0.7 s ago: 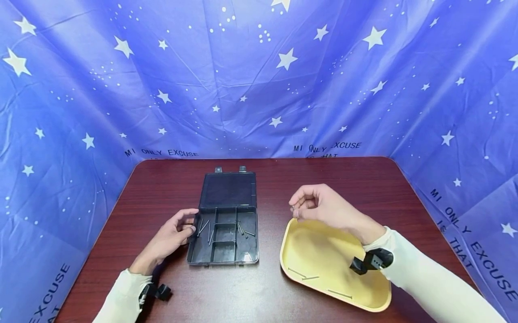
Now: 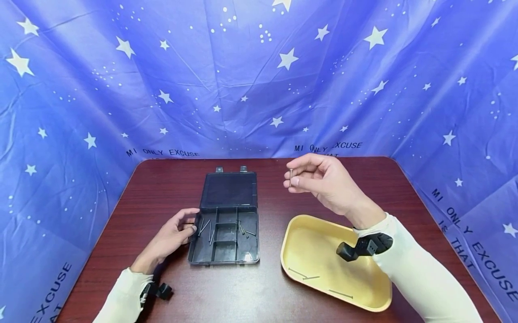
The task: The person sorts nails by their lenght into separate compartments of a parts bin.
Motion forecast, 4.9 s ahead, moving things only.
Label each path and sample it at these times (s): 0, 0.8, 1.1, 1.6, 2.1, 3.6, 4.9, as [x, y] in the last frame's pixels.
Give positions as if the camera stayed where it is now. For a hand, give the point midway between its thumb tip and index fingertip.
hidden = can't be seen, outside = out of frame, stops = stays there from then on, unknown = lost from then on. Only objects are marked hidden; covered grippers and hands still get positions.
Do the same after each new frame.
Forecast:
short metal nail: [291, 177] [275, 183] [255, 196] [244, 216] [250, 232] stops
right hand: [294, 176] [277, 181] [258, 195] [246, 212] [251, 211] [314, 274] [324, 281]

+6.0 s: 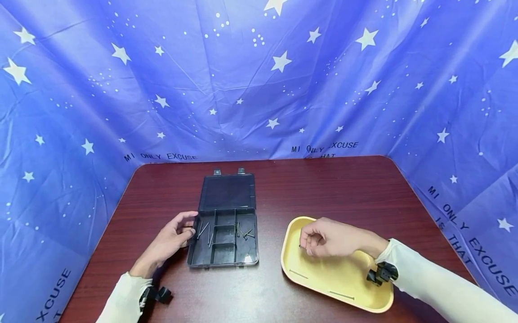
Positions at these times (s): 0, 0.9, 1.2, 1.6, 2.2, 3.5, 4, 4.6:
short metal nail: [303, 248] [294, 199] [291, 182] [291, 177] [273, 184] [243, 226] [246, 233] [246, 233]
right hand: [312, 254] [298, 204] [295, 185] [294, 180] [276, 187] [246, 221] [252, 217] [273, 226]

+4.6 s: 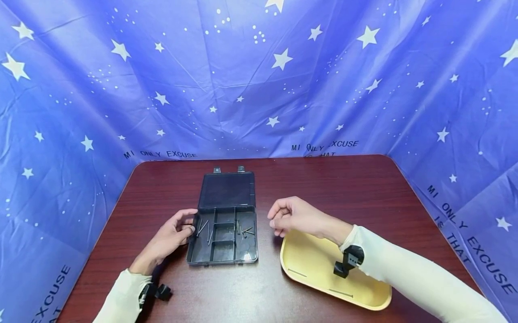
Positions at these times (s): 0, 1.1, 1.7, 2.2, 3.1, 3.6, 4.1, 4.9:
metal nail: [297, 272] [297, 272] [294, 270] [296, 271] [292, 254] [293, 234] [293, 205] [292, 181]
right hand: [273, 225] [301, 272] [303, 275] [306, 275] [298, 256] [295, 235] [293, 206] [296, 177]

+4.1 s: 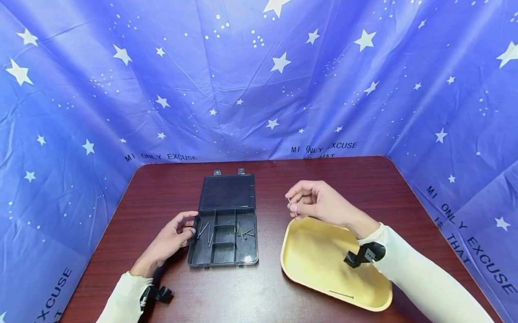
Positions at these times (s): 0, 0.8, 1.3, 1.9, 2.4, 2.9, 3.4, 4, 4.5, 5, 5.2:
metal nail: [292, 206] [292, 182] [285, 185] [253, 205] [241, 223] [238, 230] stops
right hand: [293, 207] [295, 179] [287, 182] [252, 203] [243, 217] [244, 219] [254, 216] [291, 225] [318, 249] [340, 283] [343, 290]

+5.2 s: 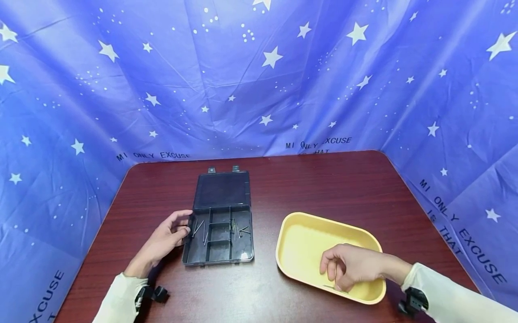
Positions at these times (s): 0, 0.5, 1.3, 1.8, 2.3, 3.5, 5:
long metal nail: [336, 289] [334, 287] [331, 282] [327, 259] [317, 225] [293, 169] [204, 213]
right hand: [338, 285] [338, 283] [335, 277] [328, 257] [317, 223] [294, 167] [204, 209]

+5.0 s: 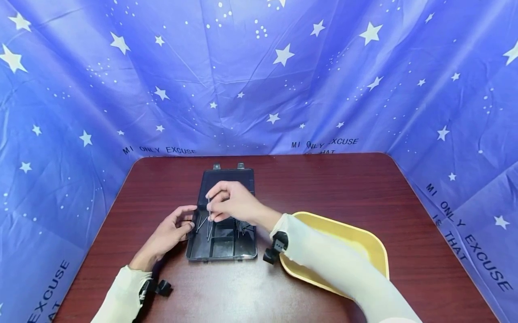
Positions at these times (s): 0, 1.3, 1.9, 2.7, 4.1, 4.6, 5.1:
long metal nail: [210, 210] [201, 229] [201, 229] [201, 229] hidden hidden hidden
black plastic parts bin with hinged lid: [224, 215] [224, 215] [225, 216] [224, 211] [223, 232] stops
left hand: [197, 216] [198, 218] [199, 200] [197, 194] [192, 233] [198, 246] [203, 246]
right hand: [210, 205] [225, 202] [250, 186] [255, 182] [252, 235] [249, 246] [249, 245]

